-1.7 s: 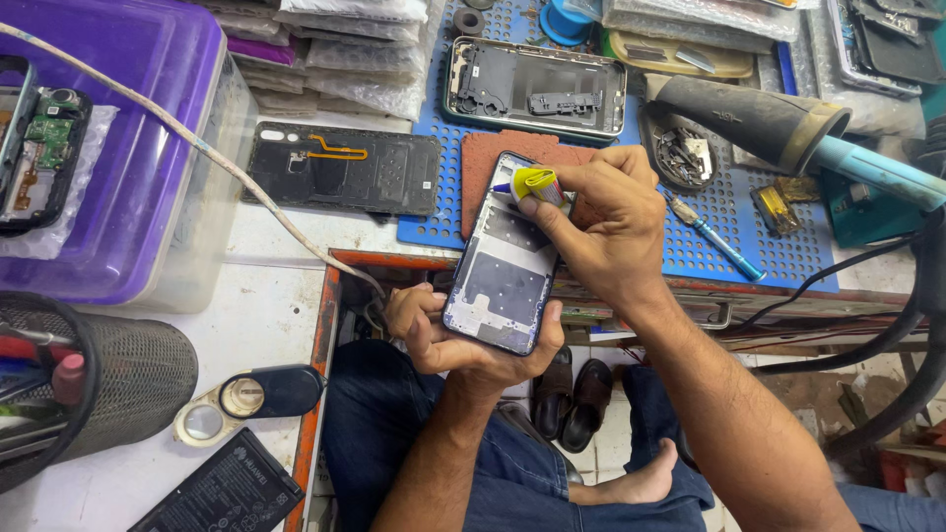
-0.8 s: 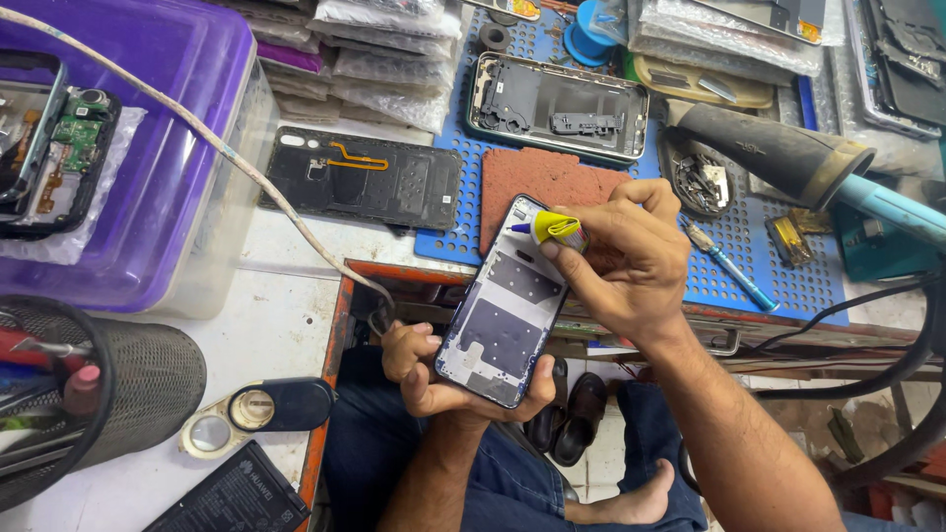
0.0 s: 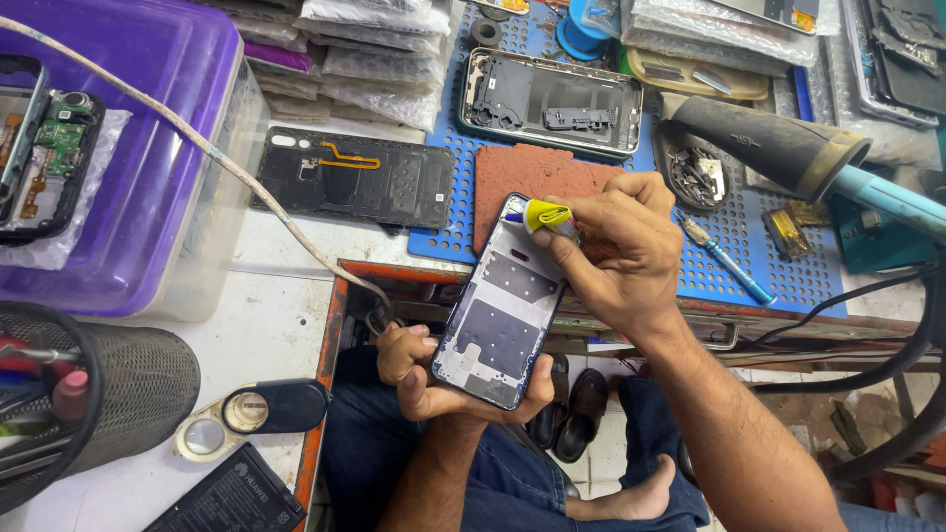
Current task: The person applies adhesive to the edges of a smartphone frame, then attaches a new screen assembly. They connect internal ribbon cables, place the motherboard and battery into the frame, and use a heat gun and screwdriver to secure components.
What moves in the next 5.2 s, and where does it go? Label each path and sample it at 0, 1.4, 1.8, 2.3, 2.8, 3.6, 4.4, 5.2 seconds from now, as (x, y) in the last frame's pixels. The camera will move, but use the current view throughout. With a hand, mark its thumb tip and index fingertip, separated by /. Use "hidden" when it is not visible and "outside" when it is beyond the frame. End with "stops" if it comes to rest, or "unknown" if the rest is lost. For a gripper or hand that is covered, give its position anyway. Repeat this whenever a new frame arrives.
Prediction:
yellow glue tube with blue nozzle: (544, 216) (553, 199) (555, 199) (562, 197) (565, 199) (601, 217) (580, 206) (588, 220)
left hand: (533, 358)/(416, 368) (535, 359)/(419, 373) (538, 359)/(421, 372) (541, 355)/(434, 374) (543, 347)/(443, 372) (538, 349)/(431, 368) stops
right hand: (542, 234)/(552, 209) (544, 219)/(562, 195) (546, 218)/(562, 194) (552, 214)/(568, 191) (556, 215)/(571, 191) (593, 236)/(604, 213) (574, 220)/(585, 199) (588, 234)/(596, 212)

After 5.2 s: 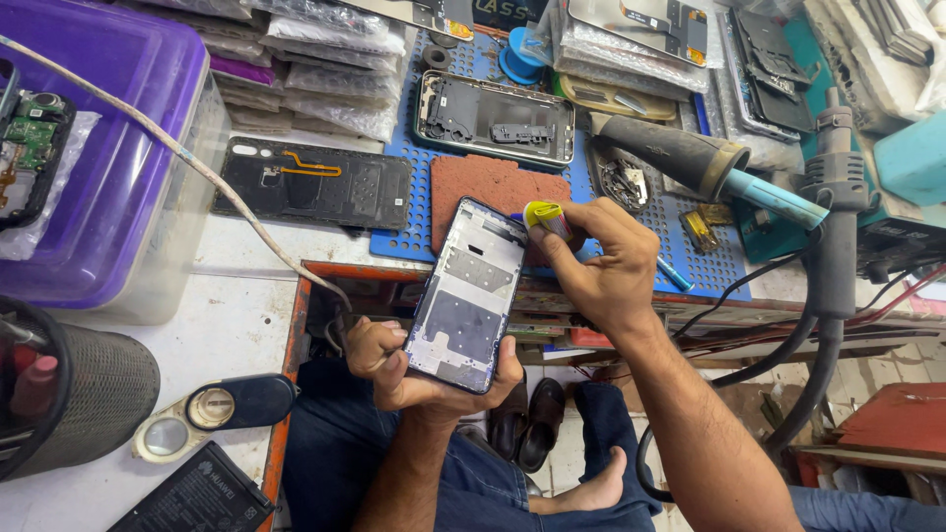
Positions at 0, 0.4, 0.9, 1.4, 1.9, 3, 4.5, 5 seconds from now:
smartphone mid-frame with silver plate: (466, 296) (471, 295) (496, 295) (514, 299) (514, 299) (513, 294) stops
yellow glue tube with blue nozzle: (541, 217) (553, 222) (571, 230) (568, 239) (583, 232) (576, 238) (574, 260) (575, 265)
left hand: (502, 337)/(404, 353) (507, 337)/(423, 357) (529, 348)/(465, 353) (546, 349)/(510, 371) (541, 350)/(511, 374) stops
right hand: (541, 230)/(547, 210) (550, 233)/(555, 214) (566, 239)/(576, 220) (566, 249)/(576, 233) (577, 242)/(587, 224) (570, 250)/(581, 232) (571, 269)/(578, 243) (573, 274)/(580, 248)

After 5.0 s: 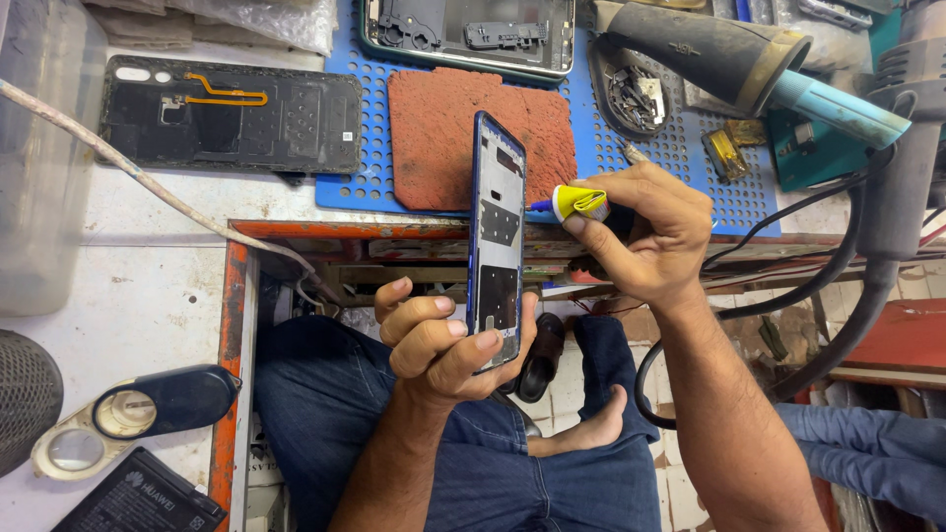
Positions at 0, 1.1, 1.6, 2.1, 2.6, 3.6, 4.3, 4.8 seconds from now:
smartphone mid-frame with silver plate: (497, 241) (496, 240) (495, 239) (495, 239) (495, 237) (472, 219) (460, 271) (459, 224)
yellow glue tube with blue nozzle: (578, 204) (575, 221) (576, 226) (574, 235) (573, 240) (605, 259) (669, 174) (638, 163)
left hand: (530, 304)/(498, 336) (531, 302)/(495, 336) (529, 300)/(491, 333) (529, 299)/(492, 334) (530, 296)/(489, 331) (527, 291)/(432, 292) (463, 349)/(360, 228) (469, 316)/(363, 182)
right hand: (575, 215)/(584, 183) (579, 229)/(582, 198) (577, 239)/(581, 206) (573, 248)/(579, 213) (577, 254)/(578, 220) (601, 273)/(604, 238) (650, 195)/(707, 169) (689, 150)/(772, 49)

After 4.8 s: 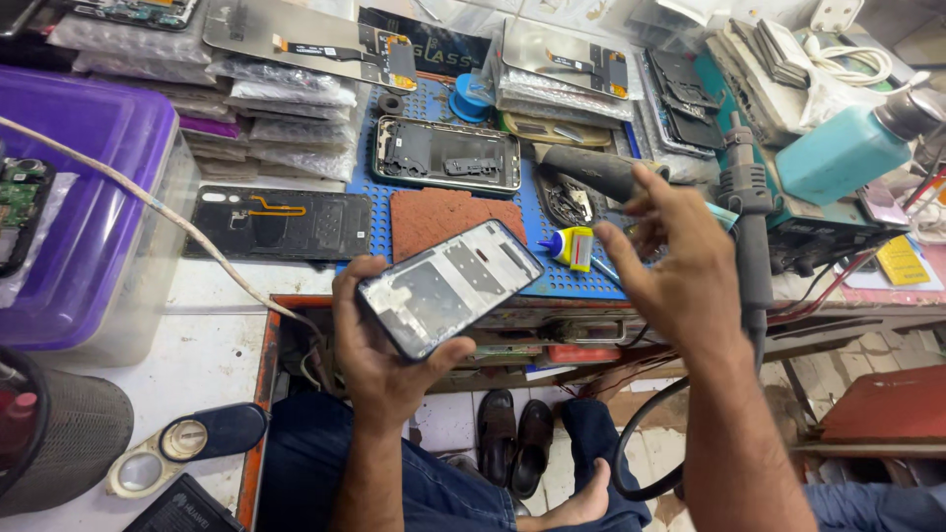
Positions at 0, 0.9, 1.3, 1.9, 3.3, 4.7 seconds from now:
smartphone mid-frame with silver plate: (451, 288) (447, 278) (455, 345) (488, 378) (471, 307) (467, 250)
replacement screen assembly with ribbon cable: (566, 61) (573, 45) (737, 332) (683, 360) (659, 385) (516, 460)
left hand: (462, 352)/(382, 265) (477, 336)/(396, 241) (401, 361)/(397, 263) (423, 374)/(459, 277) (447, 367)/(382, 262) (488, 431)/(536, 397)
right hand: (603, 234)/(638, 173) (600, 99)/outside (800, 393)/(663, 306) (730, 368)/(647, 320) (705, 388)/(633, 342) (536, 453)/(527, 436)

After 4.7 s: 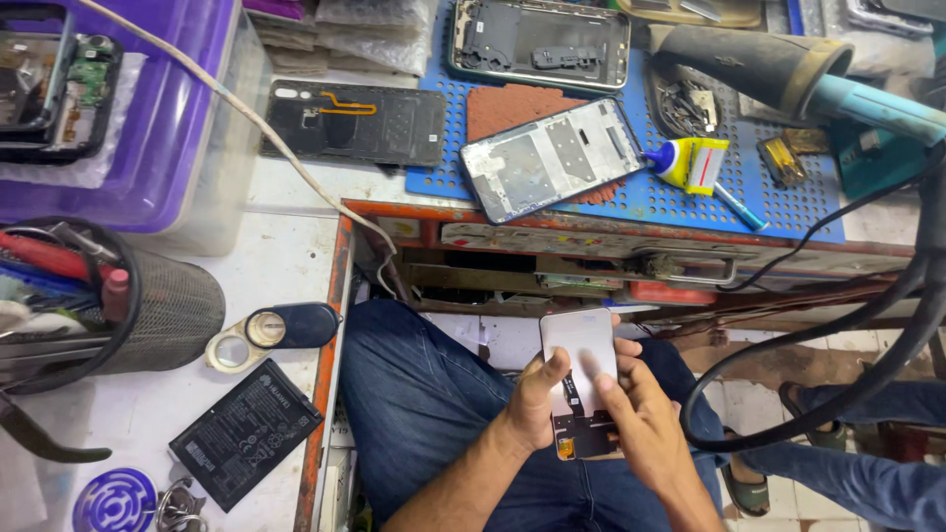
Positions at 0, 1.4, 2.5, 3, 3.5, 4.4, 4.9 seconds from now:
replacement screen assembly with ribbon cable: (584, 384) (578, 340) (581, 320) (586, 355) (572, 352) (360, 383) (388, 415)
roll of masking tape: hidden hidden hidden hidden hidden (561, 328) (549, 362)
left hand: (554, 353)/(613, 323) (605, 338)/(612, 310) (599, 328)/(605, 298) (597, 335)/(612, 313) (584, 330)/(603, 314) (369, 356)/(301, 337) (583, 424)/(558, 375)
right hand: (607, 380)/(598, 363) (416, 285)/(418, 265) (410, 249)/(405, 229) outside outside (615, 340)/(585, 330) (598, 348)/(568, 339)

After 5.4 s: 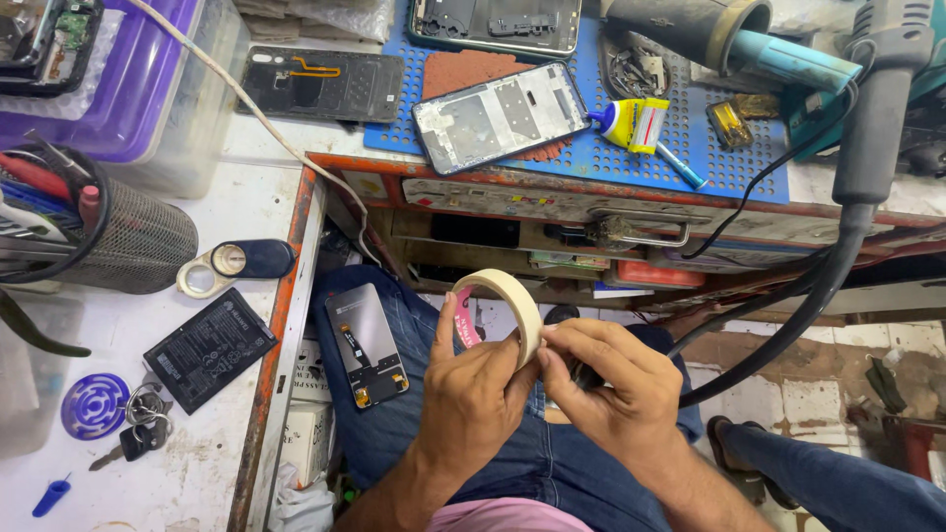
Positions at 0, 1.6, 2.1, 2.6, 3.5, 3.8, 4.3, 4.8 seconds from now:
replacement screen assembly with ribbon cable: (367, 346) hidden hidden hidden (364, 344) (380, 362) (501, 394) (538, 427)
roll of masking tape: (495, 319) outside hidden hidden hidden hidden hidden hidden
small piece of masking tape: hidden (579, 374) (568, 404) (559, 428) (538, 409) (540, 407) (569, 372) (579, 357)
left hand: (541, 358)/(530, 338) (780, 90)/(853, 31) outside unknown
right hand: (544, 354)/(552, 329) (584, 370)/(577, 372) (572, 414)/(570, 415) (562, 423)/(560, 423) (546, 405)/(541, 406) (547, 405)/(543, 407) (580, 369)/(586, 363) (588, 356)/(601, 351)

